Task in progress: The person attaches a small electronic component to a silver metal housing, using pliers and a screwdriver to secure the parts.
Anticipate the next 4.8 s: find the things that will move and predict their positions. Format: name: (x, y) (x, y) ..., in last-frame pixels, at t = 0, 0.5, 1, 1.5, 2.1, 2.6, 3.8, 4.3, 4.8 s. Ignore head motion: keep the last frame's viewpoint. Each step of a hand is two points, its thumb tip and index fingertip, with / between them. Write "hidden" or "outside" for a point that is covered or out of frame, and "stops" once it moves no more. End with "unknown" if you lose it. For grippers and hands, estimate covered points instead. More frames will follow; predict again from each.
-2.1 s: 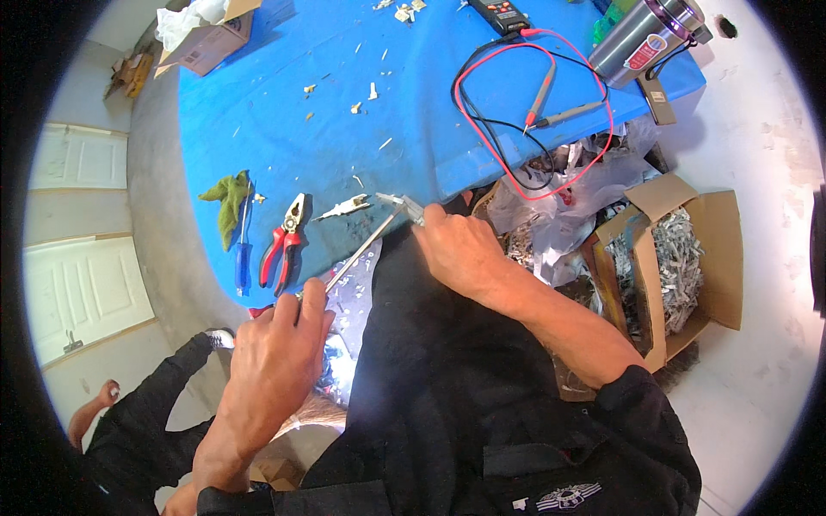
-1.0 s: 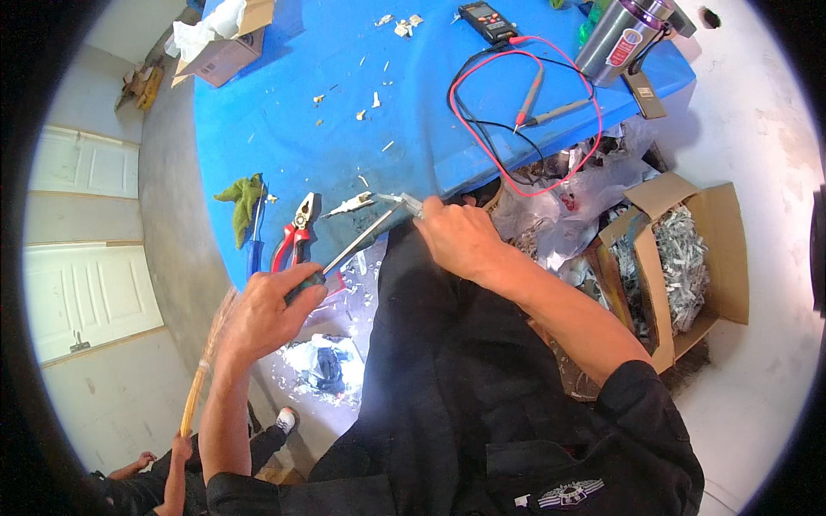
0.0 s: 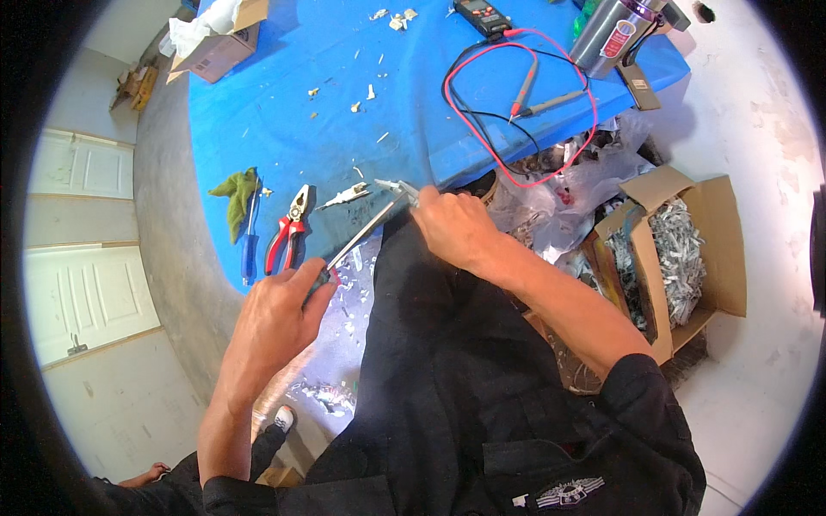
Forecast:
green-handled screwdriver: (336, 261) (335, 259) (356, 243) (385, 230) (388, 291) (387, 328) (431, 308) (457, 304) (465, 309)
silver metal housing with white component: (414, 197) (415, 196) (402, 212) (393, 229) (421, 267) (463, 235) (519, 242) (539, 235) (547, 240)
left hand: (329, 290)/(319, 270) (330, 284)/(316, 272) (352, 276)/(343, 254) (391, 279)/(380, 252) (389, 314)/(380, 288) (386, 354)/(376, 331) (427, 335)/(420, 309) (453, 330)/(446, 303) (458, 337)/(454, 310)
right hand: (417, 214)/(434, 211) (420, 214)/(434, 211) (395, 224)/(412, 229) (380, 247)/(384, 266) (433, 257)/(415, 263) (466, 238)/(465, 227) (509, 244)/(512, 231) (533, 234)/(533, 230) (541, 241)/(545, 233)

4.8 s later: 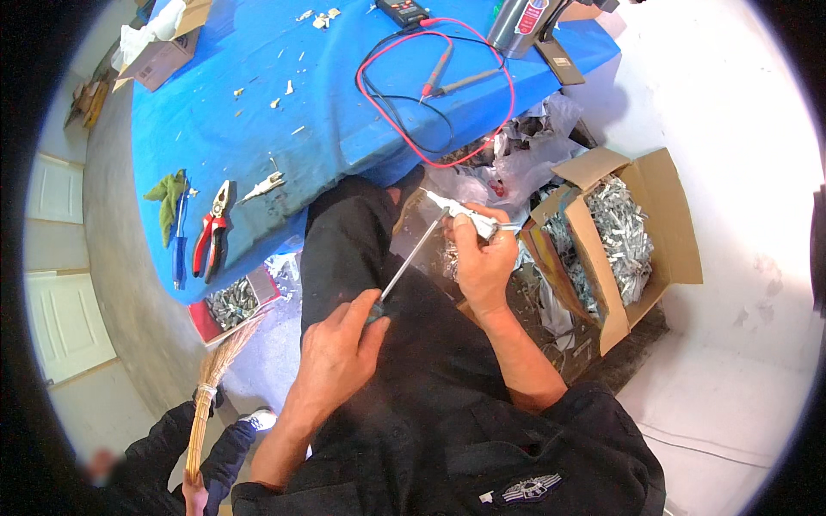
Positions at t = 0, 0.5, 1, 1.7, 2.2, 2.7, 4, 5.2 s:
green-handled screwdriver: (386, 293) (396, 292) (396, 290) (379, 285) (368, 292) (369, 295) (397, 290) (228, 169)
silver metal housing with white component: (467, 215) (477, 213) (473, 215) (467, 218) (445, 237) (445, 244) (463, 200) (398, 245)
left hand: (382, 324)/(375, 295) (393, 325)/(385, 293) (396, 321)/(388, 291) (371, 315)/(368, 282) (360, 318)/(358, 288) (354, 315)/(357, 300) (387, 298)/(411, 285) (234, 200)/(219, 184)
right hand: (461, 217)/(465, 210) (476, 213)/(478, 207) (473, 215)/(473, 210) (466, 221)/(466, 212) (444, 244)/(448, 224) (447, 253)/(445, 217) (482, 176)/(475, 184) (394, 235)/(396, 239)

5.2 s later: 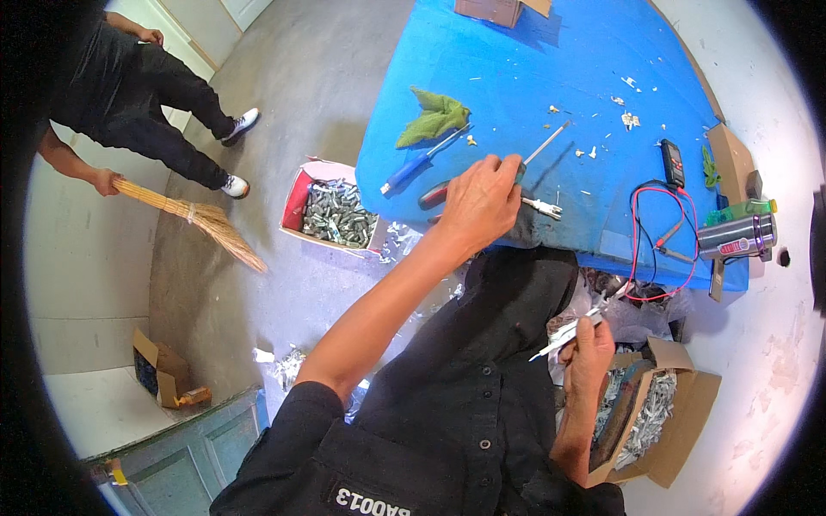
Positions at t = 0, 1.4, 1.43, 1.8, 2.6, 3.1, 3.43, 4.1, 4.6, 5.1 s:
green-handled screwdriver: (527, 163) (519, 139) stops
silver metal housing with white component: (578, 325) (536, 333) (537, 333) (530, 322) (532, 323) (536, 338) (540, 345) (544, 343) stops
left hand: (515, 189)/(514, 166) (532, 333)/(538, 323) (532, 333)/(538, 323) (524, 320)/(525, 311) (520, 323)/(522, 308) (521, 340)/(527, 329) (524, 347)/(537, 331) (533, 344)/(542, 332) (536, 337)/(539, 328) (530, 337)/(535, 322)
right hand: (584, 318)/(579, 319) (542, 329)/(538, 338) (542, 328)/(538, 336) (505, 350)/(525, 339) (529, 343)/(521, 354) (540, 335)/(535, 342) (537, 337)/(535, 340) (549, 332)/(544, 337) (553, 333)/(547, 339) (548, 342)/(542, 328)

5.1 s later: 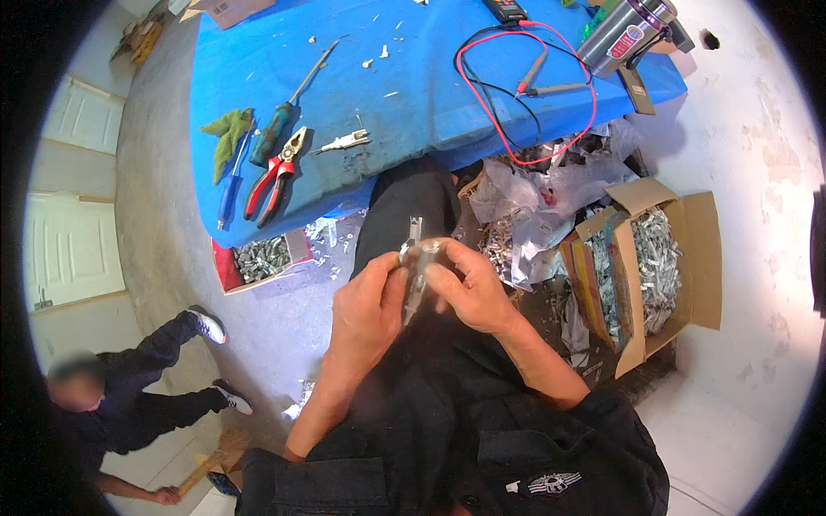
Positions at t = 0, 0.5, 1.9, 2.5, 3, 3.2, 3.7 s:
left hand: (404, 276)/(398, 258) (408, 292)/(395, 268) (398, 276)/(393, 262) (402, 272)/(399, 264) (401, 261)/(398, 261) stops

